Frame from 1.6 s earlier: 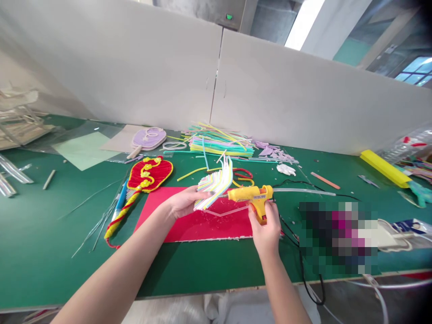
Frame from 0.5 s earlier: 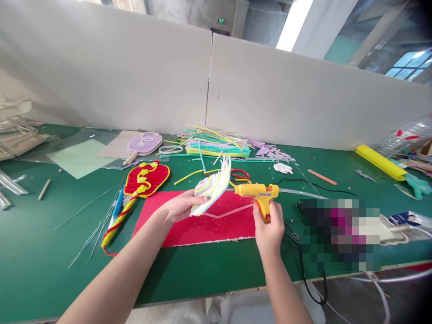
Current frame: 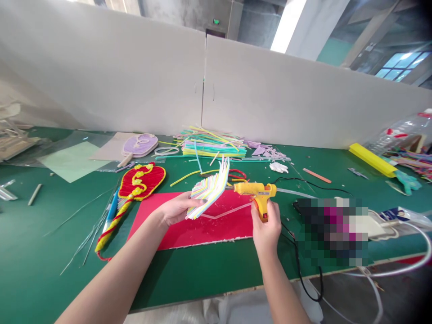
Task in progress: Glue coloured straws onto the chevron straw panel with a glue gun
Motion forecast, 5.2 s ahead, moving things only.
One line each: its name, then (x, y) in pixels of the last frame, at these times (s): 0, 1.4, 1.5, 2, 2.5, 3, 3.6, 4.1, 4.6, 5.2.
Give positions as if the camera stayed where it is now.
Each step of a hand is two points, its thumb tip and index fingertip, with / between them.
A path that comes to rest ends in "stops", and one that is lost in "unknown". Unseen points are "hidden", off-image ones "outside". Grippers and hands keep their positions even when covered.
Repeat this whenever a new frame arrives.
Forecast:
yellow glue gun: (259, 192) (262, 190) (262, 190) (263, 190) (264, 191) (265, 190) (265, 190) (263, 190) (271, 182) (266, 189)
left hand: (208, 205)/(208, 202) (206, 208)/(207, 202) (206, 208)/(208, 202) (207, 210)/(212, 202) (206, 210)/(213, 202) (205, 212)/(213, 203) (205, 213)/(214, 203) (204, 213)/(211, 204) (195, 201)/(196, 198) (198, 197)/(204, 194)
right hand: (255, 206)/(259, 198) (258, 204)/(261, 198) (258, 204)/(261, 198) (259, 204)/(262, 198) (260, 204)/(262, 198) (262, 204)/(263, 198) (262, 203)/(265, 197) (256, 201)/(263, 197) (265, 190)/(272, 189) (228, 211)/(224, 215)

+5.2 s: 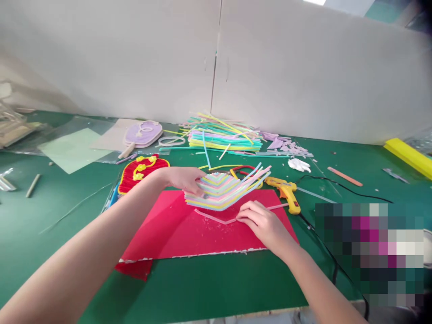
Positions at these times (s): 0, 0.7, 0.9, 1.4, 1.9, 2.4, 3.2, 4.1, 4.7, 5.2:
pastel chevron straw panel: (221, 191) (207, 207) (205, 208) (208, 209) (211, 209) (211, 209) (212, 204) (205, 209) stops
bent pale pink straw: (238, 219) (221, 225) (219, 225) (214, 222) (213, 222) (214, 222) (221, 216) (215, 219) stops
left hand: (205, 200)/(212, 194) (190, 209)/(193, 198) (190, 194)/(190, 192) (191, 217)/(195, 219) (193, 225)/(198, 226) (193, 224)/(197, 228) (210, 224)/(213, 224) (166, 221)/(170, 220) stops
right hand: (240, 217)/(235, 221) (230, 225)/(226, 227) (228, 225)/(224, 227) (224, 223)/(220, 225) (223, 223)/(219, 225) (224, 222)/(221, 222) (234, 213)/(227, 209) (228, 214)/(223, 214) unknown

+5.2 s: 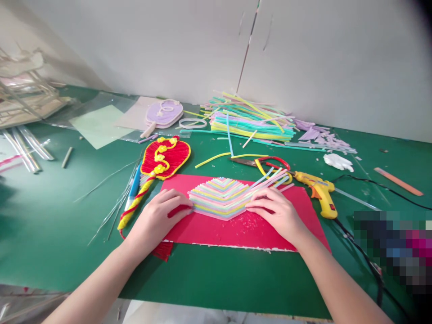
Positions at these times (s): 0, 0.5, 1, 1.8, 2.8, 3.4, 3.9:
left hand: (189, 209)/(192, 208) (186, 212)/(190, 209) (184, 216)/(193, 211) (186, 212)/(191, 211) stops
right hand: (252, 208)/(247, 207) (252, 208)/(247, 207) (252, 208)/(247, 207) (252, 208)/(247, 207) (212, 243)/(211, 218) (212, 242)/(212, 219) (216, 241)/(213, 218)

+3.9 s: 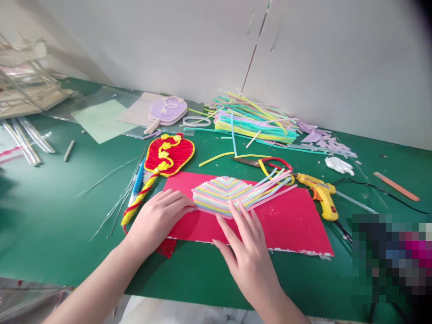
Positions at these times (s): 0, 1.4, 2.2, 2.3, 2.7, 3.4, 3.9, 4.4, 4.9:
pastel chevron straw panel: (229, 193) (230, 194) (244, 197) (245, 196) (244, 194) (238, 192) stops
yellow glue gun: (322, 192) (322, 192) (320, 188) (319, 187) (340, 179) (309, 211) (307, 207) (296, 202) (294, 202)
left hand: (191, 207)/(193, 208) (170, 192)/(179, 193) (243, 195)/(239, 198) (244, 194)/(240, 197) (244, 210)/(245, 205) (229, 213)/(239, 207) (236, 205)/(239, 205) (238, 202)/(240, 203) (238, 201)/(241, 203)
right hand: (220, 239)/(217, 216) (277, 222)/(282, 201) (326, 192)/(329, 198) (321, 191)/(324, 198) (345, 190)/(344, 190) (298, 225)/(316, 216) (298, 222)/(314, 210) (295, 218)/(303, 204) (293, 218)/(302, 202)

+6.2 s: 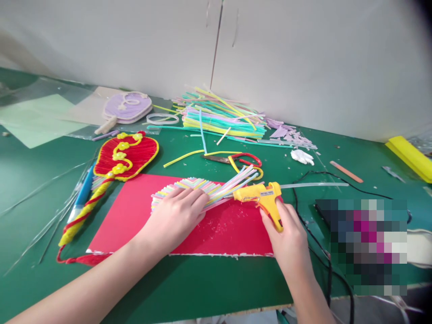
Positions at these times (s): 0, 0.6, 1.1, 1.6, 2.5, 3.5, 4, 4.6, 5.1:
yellow glue gun: (264, 197) (268, 197) (269, 197) (302, 184) (296, 188) stops
left hand: (203, 203)/(206, 205) (202, 203)/(206, 206) (203, 205)/(206, 205) (213, 210)/(211, 208) (211, 209)/(214, 209) (209, 208)/(218, 205) (219, 234)/(232, 218) (221, 245)/(232, 209) (216, 236)/(224, 199)
right hand: (267, 213)/(270, 197) (268, 213)/(273, 197) (270, 213)/(274, 198) (291, 194)/(308, 190) (237, 197)/(231, 199) stops

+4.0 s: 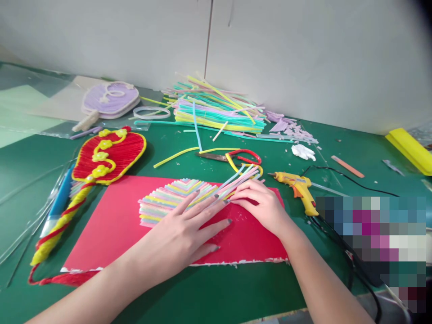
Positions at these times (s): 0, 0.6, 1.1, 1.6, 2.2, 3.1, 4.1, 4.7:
left hand: (216, 242)/(231, 224) (219, 254)/(230, 214) (213, 245)/(222, 203) (219, 255)/(228, 210) (226, 264)/(233, 216) (203, 218)/(202, 184) (216, 237)/(221, 199) (181, 187)/(192, 175)

